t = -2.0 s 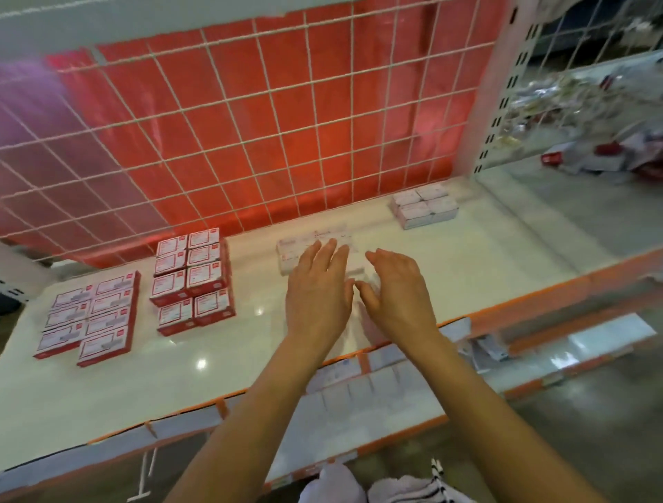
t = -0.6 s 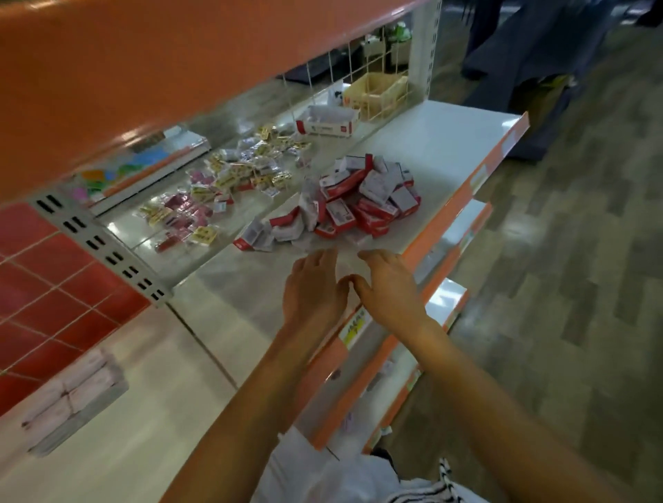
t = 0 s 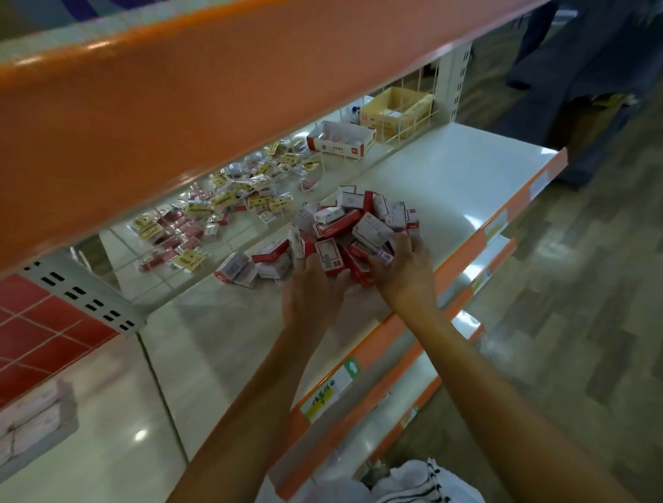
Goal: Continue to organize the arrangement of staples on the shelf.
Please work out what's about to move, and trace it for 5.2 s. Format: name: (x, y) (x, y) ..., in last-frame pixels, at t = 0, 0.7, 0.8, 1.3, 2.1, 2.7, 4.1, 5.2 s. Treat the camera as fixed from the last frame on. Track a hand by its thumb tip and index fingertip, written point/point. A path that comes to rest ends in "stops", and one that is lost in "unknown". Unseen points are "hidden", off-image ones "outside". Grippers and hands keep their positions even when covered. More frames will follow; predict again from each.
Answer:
red and white staple box: (329, 255) (330, 258) (329, 263) (312, 312) outside outside outside outside
white staple box: (373, 232) (374, 232) (371, 236) (342, 280) (137, 484) outside outside outside
left hand: (347, 268)/(323, 257) (335, 272)/(312, 261) (332, 278)/(313, 261) (305, 336)/(284, 314) outside outside outside outside
right hand: (372, 256)/(392, 240) (371, 253)/(382, 227) (369, 260)/(377, 233) (347, 290)/(338, 261) (162, 475)/(143, 437) outside (8, 495)/(1, 464) outside

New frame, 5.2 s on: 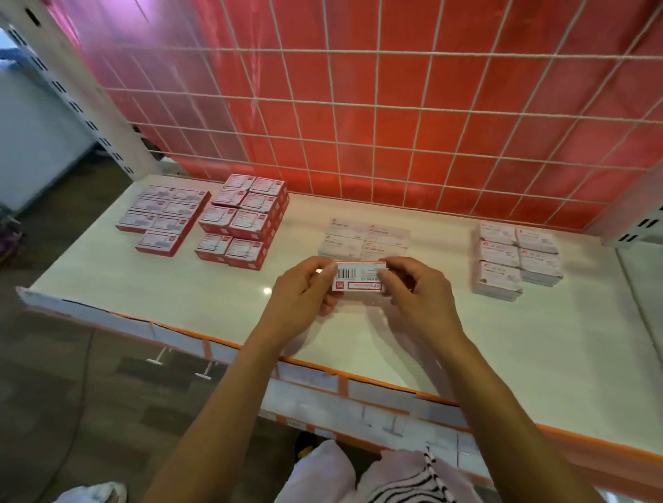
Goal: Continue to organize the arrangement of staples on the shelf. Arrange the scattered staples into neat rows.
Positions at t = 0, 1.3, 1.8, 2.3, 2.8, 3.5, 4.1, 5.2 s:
red and white staple box: (359, 277) (228, 264) (215, 270) (238, 286) (191, 288) (87, 238) (98, 233) (88, 234)
left hand: (332, 263)/(343, 271) (232, 262)/(230, 240) (217, 268)/(227, 244) (245, 302)/(245, 264) (199, 300)/(200, 265) (95, 256)/(103, 227) (110, 245)/(115, 223) (207, 263)/(211, 241)
right hand: (382, 268)/(377, 255) (241, 278)/(253, 236) (238, 283)/(251, 258) (260, 296)/(275, 253) (228, 301)/(248, 261) (133, 270)/(156, 236) (129, 269)/(155, 235) (217, 292)/(240, 262)

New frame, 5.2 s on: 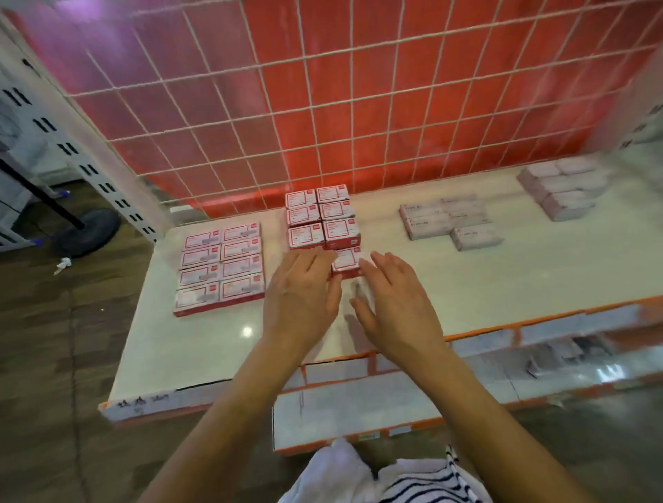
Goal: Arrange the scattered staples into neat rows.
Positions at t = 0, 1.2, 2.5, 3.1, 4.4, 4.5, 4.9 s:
red and white staple box: hidden outside outside outside outside outside (606, 313)
red and white staple box: hidden hidden outside outside outside outside (605, 287)
left hand: (337, 280)/(334, 256) outside outside outside (628, 302)/(601, 268) (603, 313)/(573, 279) (525, 333)/(493, 301)
right hand: (356, 305)/(366, 268) outside outside outside outside outside (600, 294)/(592, 267)

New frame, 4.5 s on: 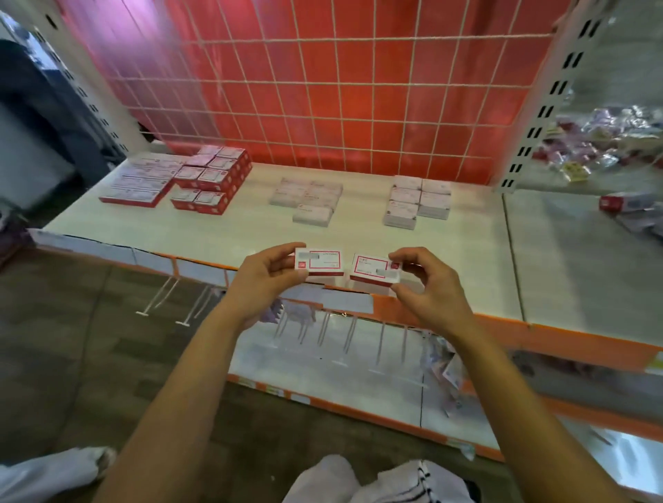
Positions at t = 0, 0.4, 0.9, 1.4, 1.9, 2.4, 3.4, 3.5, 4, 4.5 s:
red and white staple box: (319, 261) (255, 254) (213, 220) (138, 193) (77, 184) (76, 174) (92, 176) (93, 175) (96, 175) (96, 181)
red and white staple box: (376, 270) (315, 258) (266, 225) (191, 206) (127, 200) (124, 206) stops
left hand: (304, 276)/(304, 248) (248, 271)/(249, 246) (211, 238)/(209, 217) (148, 212)/(149, 191) (88, 200)/(96, 183) (89, 193)/(93, 172) (99, 190)/(107, 170) (100, 191)/(108, 170) (91, 177)/(112, 186) (107, 189)/(118, 170)
right hand: (393, 286)/(390, 258) (329, 271)/(326, 245) (280, 234)/(275, 212) (208, 219)/(192, 194) (134, 209)/(130, 191) (131, 215)/(126, 199) (112, 196)/(127, 170) (113, 195)/(122, 171) (125, 181)/(126, 167) (98, 186)/(120, 162)

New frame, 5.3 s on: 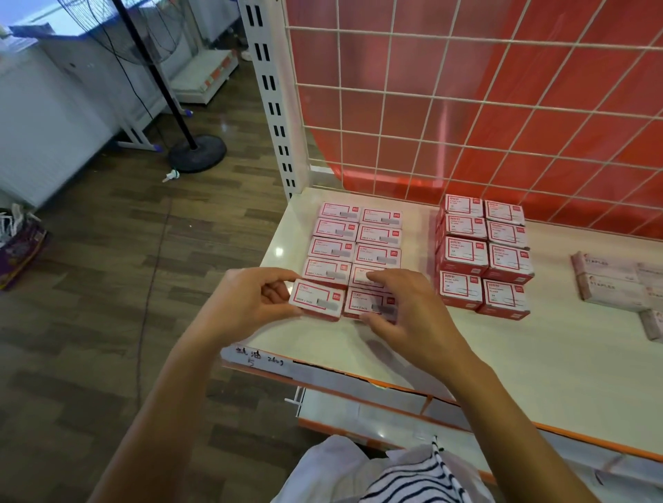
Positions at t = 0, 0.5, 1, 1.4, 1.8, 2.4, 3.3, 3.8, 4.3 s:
left hand: (304, 310)/(309, 277) (310, 304)/(311, 279) (315, 304)/(308, 283) (382, 291)/(367, 260) (542, 357)/(544, 312) outside outside outside outside
right hand: (357, 311)/(364, 265) (365, 318)/(378, 266) (366, 318)/(383, 265) (399, 315)/(419, 264) (542, 387)/(571, 338) outside outside outside outside

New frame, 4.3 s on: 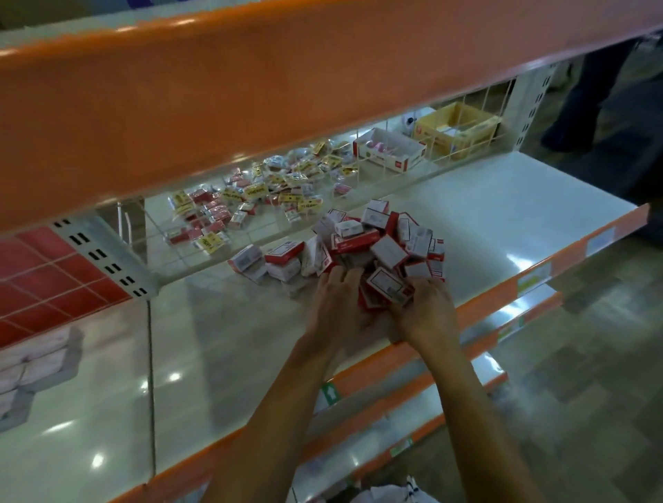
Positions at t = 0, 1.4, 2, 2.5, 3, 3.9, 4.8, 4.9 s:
red and white staple box: (367, 297) (347, 310) (230, 361) outside outside outside outside outside
red and white staple box: (390, 286) (381, 292) (284, 341) outside outside outside outside outside
left hand: (382, 308)/(360, 271) (343, 323)/(335, 299) (224, 377)/(211, 341) outside outside outside outside outside
right hand: (389, 298)/(399, 285) (378, 307)/(395, 284) (305, 345)/(300, 318) outside/(65, 479) outside outside outside outside

